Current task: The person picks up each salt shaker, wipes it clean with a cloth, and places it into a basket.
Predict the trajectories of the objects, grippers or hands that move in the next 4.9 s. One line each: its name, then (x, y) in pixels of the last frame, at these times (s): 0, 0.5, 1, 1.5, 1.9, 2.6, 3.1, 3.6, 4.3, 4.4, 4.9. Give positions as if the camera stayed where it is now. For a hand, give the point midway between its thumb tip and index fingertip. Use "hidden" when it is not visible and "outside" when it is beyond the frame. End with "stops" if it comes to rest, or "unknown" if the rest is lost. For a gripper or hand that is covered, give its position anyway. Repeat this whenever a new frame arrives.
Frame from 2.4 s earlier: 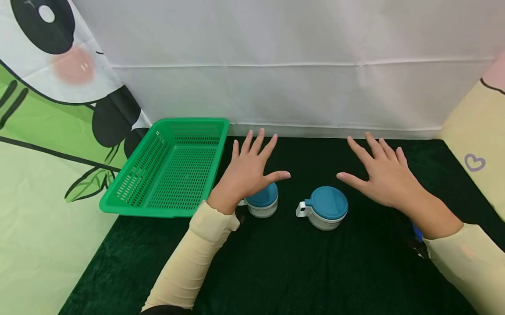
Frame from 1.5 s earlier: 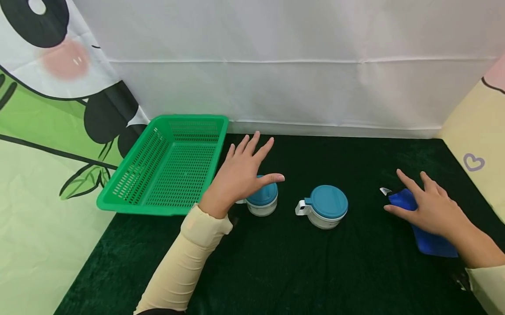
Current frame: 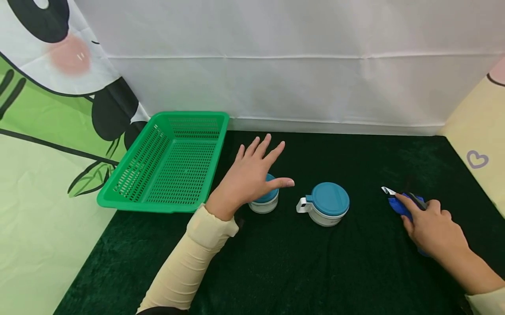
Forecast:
clear salt shaker with teal lid: (328, 204) (328, 204) (328, 204) (329, 204) (329, 204) (335, 192) (326, 165) (319, 157) (317, 161) (319, 165) (315, 165)
blue and gray cleaning cloth: (413, 220) (414, 205) (400, 194) (394, 195) (390, 196) (389, 193) (380, 185) (352, 196) (353, 186) (357, 177) (353, 186)
right hand: (392, 204) (393, 187) (381, 176) (375, 177) (372, 179) (370, 177) (364, 159) (341, 170) (343, 162) (347, 156) (342, 162)

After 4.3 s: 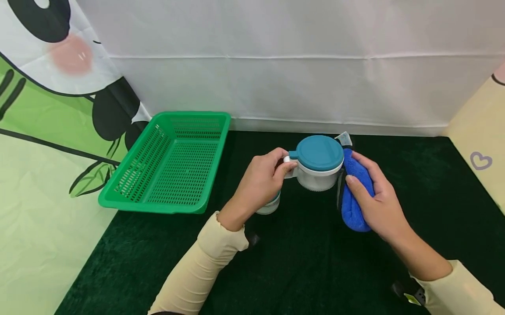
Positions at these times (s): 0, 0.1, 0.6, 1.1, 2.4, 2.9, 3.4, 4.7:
clear salt shaker with teal lid: (319, 162) (321, 166) (317, 167) (315, 164) (317, 158) (314, 155) (310, 150) (312, 148)
blue and gray cleaning cloth: (356, 189) (360, 181) (356, 189) (349, 195) (351, 185) (343, 193) (331, 196) (333, 168)
left hand: (288, 163) (289, 165) (285, 166) (282, 163) (284, 155) (283, 153) stops
right hand: (345, 163) (349, 157) (344, 164) (338, 167) (342, 166) (329, 178) (315, 190) (314, 176)

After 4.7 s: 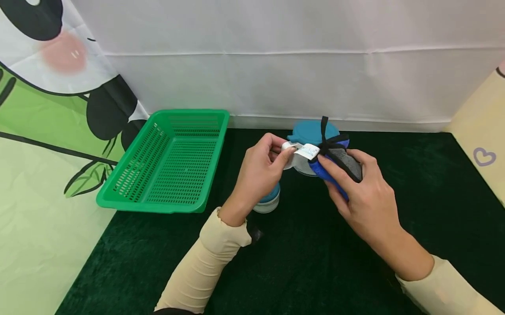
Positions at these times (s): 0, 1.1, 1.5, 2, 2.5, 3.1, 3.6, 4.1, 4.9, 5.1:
clear salt shaker with teal lid: (312, 145) (311, 143) (310, 141) (313, 145) (317, 148) (321, 157) (321, 169) (321, 174) (332, 187) (333, 186)
blue and gray cleaning cloth: (335, 166) (324, 157) (319, 168) (338, 186) (351, 171) (361, 167) (362, 175) (365, 196) (376, 179) (376, 192)
left hand: (282, 148) (284, 148) (281, 146) (280, 146) (284, 152) (285, 164) (284, 171) (285, 174) (293, 181) (295, 181)
right hand: (315, 174) (307, 168) (302, 176) (326, 168) (342, 147) (348, 140) (342, 146) (335, 160) (343, 154) (338, 163)

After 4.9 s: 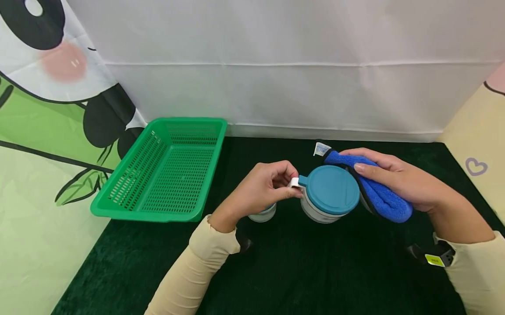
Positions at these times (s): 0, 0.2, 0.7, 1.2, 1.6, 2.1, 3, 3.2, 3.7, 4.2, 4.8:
clear salt shaker with teal lid: (330, 194) (331, 193) (334, 199) (335, 200) (337, 202) (344, 210) (323, 161) (314, 151) (321, 162) (325, 175) (317, 174)
blue and gray cleaning cloth: (373, 186) (374, 199) (372, 192) (387, 182) (385, 190) (377, 192) (360, 172) (345, 180) (358, 164) (361, 160) (329, 165)
left hand: (292, 188) (293, 188) (296, 192) (296, 194) (297, 193) (304, 197) (287, 167) (284, 160) (285, 171) (291, 180) (292, 175)
right hand: (341, 161) (335, 170) (333, 170) (342, 164) (337, 174) (327, 182) (347, 152) (333, 164) (339, 135) (322, 139) (307, 164)

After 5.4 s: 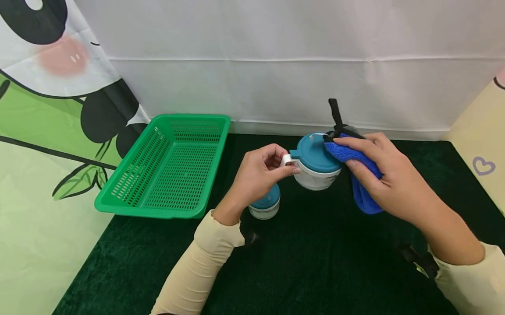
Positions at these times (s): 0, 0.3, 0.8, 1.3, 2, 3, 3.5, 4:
clear salt shaker with teal lid: (318, 162) (325, 172) (323, 175) (311, 162) (324, 176) (317, 169) (308, 156) (298, 137)
blue and gray cleaning cloth: (357, 167) (366, 167) (338, 163) (340, 167) (362, 166) (334, 158) (350, 159) (339, 175)
left hand: (287, 165) (289, 174) (294, 176) (286, 165) (289, 175) (289, 168) (279, 159) (264, 146)
right hand: (335, 151) (339, 140) (313, 152) (317, 166) (327, 142) (310, 155) (325, 148) (322, 156)

